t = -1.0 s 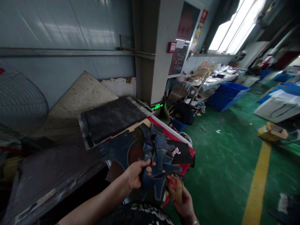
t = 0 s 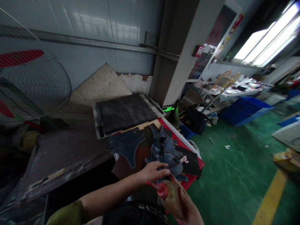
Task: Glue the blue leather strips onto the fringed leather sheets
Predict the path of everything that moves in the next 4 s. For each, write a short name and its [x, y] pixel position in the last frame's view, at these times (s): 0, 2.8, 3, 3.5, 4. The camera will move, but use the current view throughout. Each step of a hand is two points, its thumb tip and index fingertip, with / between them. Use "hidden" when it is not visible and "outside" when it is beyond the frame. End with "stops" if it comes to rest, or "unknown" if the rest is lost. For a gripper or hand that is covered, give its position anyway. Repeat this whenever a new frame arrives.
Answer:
glue squeeze bottle with red nozzle: [171, 198] [193, 205] [192, 198] [201, 202] [203, 207]
blue leather piece with straps: [157, 180] [154, 195] [155, 195] [156, 191] [154, 172]
left hand: [169, 174]/[168, 167] [163, 177]/[164, 182] [164, 181]/[164, 187] [163, 182]/[163, 188] [154, 180]/[163, 178]
right hand: [181, 188]/[171, 177] [199, 211]/[201, 204] [199, 204]/[201, 197] [208, 204]/[208, 198] [211, 209]/[208, 202]

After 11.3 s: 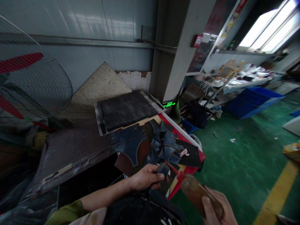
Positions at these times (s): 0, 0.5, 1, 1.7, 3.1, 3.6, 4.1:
glue squeeze bottle with red nozzle: [198, 194] [199, 200] [209, 201] [197, 209] [183, 212] [188, 204] [198, 200]
blue leather piece with straps: [159, 180] [158, 182] [142, 160] [147, 162] [143, 170] [146, 168] [144, 164]
left hand: [166, 176]/[167, 182] [165, 179]/[166, 186] [156, 178]/[164, 175] [148, 175]/[157, 170] [144, 181]/[152, 175] [145, 178]/[153, 173] [148, 143]/[150, 142]
right hand: [205, 200]/[205, 193] [206, 202]/[205, 196] [219, 201]/[217, 195] [205, 206]/[202, 201] [191, 207]/[188, 203] [194, 198]/[192, 195] [202, 202]/[197, 193]

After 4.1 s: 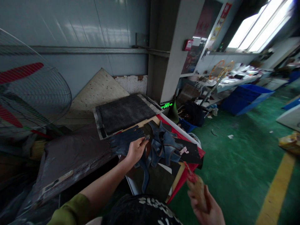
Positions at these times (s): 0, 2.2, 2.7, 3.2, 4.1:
glue squeeze bottle with red nozzle: [198, 191] hidden hidden [186, 180] [203, 182]
blue leather piece with straps: [145, 161] [163, 190] [149, 180] [152, 174] [161, 175]
left hand: [148, 141]/[150, 140] [167, 176]/[171, 183] [154, 167]/[159, 174] [155, 166]/[160, 173] [166, 174]/[166, 181]

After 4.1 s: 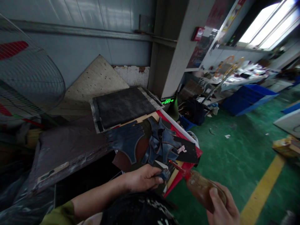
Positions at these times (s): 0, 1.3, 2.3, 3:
glue squeeze bottle with red nozzle: [203, 189] [197, 196] [196, 196] [186, 197]
blue leather piece with straps: [159, 181] [143, 161] [138, 162] [131, 162]
left hand: [165, 181]/[164, 187] [153, 178]/[157, 173] [149, 181]/[154, 175] [145, 180]/[150, 175]
right hand: [210, 187]/[208, 184] [205, 191]/[202, 187] [202, 192]/[199, 187] [193, 191]/[190, 188]

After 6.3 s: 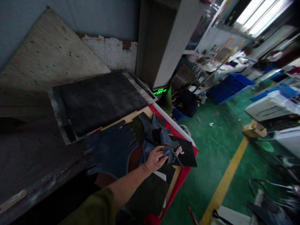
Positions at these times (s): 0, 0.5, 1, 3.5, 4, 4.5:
blue leather piece with straps: [163, 152] [165, 223] outside outside outside [123, 222]
left hand: [167, 157]/[168, 156] [172, 211]/[173, 214] outside outside outside/[170, 224] outside/[169, 219]

